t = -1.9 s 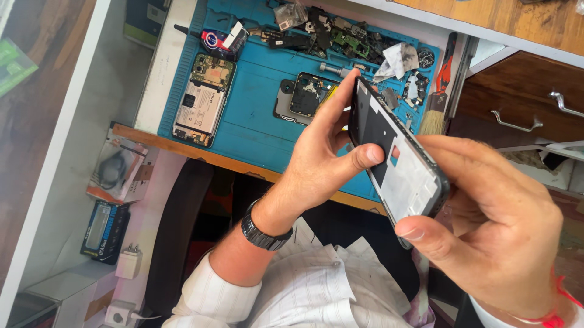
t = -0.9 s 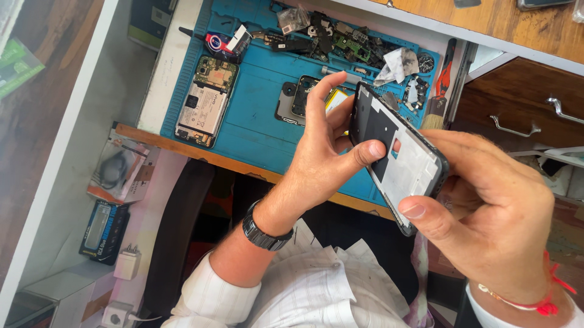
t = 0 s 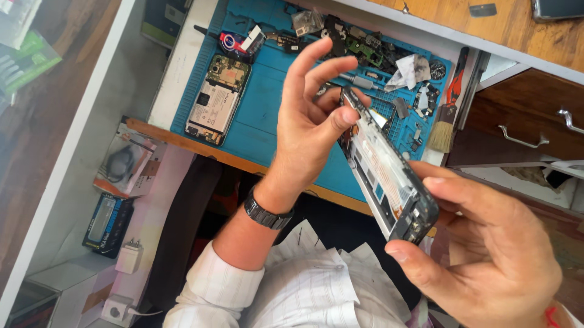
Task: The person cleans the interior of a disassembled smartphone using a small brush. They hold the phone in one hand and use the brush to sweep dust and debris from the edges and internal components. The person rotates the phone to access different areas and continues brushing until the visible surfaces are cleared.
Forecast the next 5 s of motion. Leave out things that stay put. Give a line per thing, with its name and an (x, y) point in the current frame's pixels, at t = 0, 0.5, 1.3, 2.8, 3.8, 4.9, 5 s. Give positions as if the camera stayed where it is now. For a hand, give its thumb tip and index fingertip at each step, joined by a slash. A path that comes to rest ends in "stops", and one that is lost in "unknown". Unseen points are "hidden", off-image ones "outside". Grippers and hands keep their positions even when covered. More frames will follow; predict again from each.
black and silver smartphone mid-frame: (383, 169) (410, 162) (450, 156) (326, 153) (315, 146) (359, 143) (362, 143)
left hand: (353, 115)/(324, 51) (373, 106)/(337, 44) (406, 85)/(374, 34) (325, 136)/(311, 89) (313, 130)/(302, 93) (357, 135)/(347, 77) (352, 125)/(347, 77)
right hand: (398, 242)/(444, 175) (421, 248)/(442, 215) (447, 236)/(469, 215) (538, 33)/(582, 1) (538, 44)/outside (362, 207)/(367, 166) (365, 203)/(373, 167)

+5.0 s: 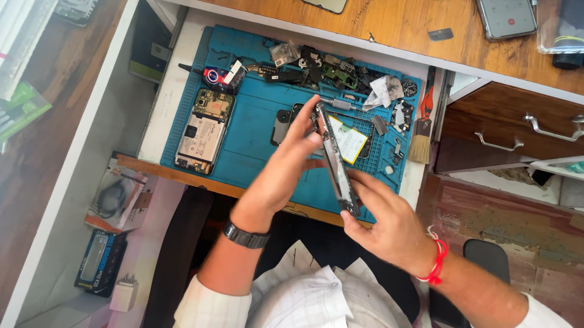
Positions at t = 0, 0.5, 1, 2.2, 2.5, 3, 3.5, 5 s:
black and silver smartphone mid-frame: (336, 159) (341, 150) (348, 155) (349, 157) (338, 172) (332, 179) (334, 184) (332, 155)
left hand: (324, 143)/(317, 98) (313, 145)/(311, 101) (316, 151)/(319, 109) (317, 152)/(318, 110) (289, 133)/(299, 134) (284, 147)/(292, 149) (288, 152)/(296, 154) (278, 145)/(287, 148)
right hand: (345, 215)/(348, 180) (358, 215)/(361, 166) (369, 208)/(377, 157) (370, 210)/(377, 158) (366, 203)/(360, 164) (357, 199)/(350, 168) (361, 199)/(350, 170) (357, 187)/(378, 134)

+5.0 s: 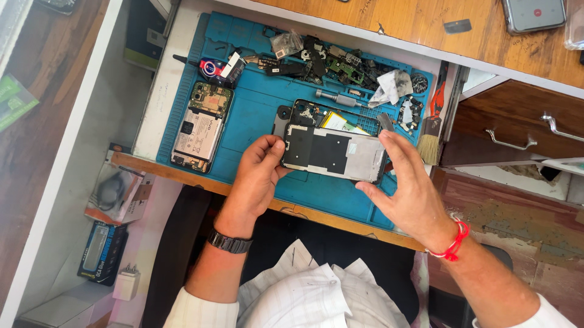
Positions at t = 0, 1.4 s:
black and silver smartphone mid-frame: (334, 153) (325, 129)
left hand: (279, 141)/(288, 144) (312, 307)/(330, 277)

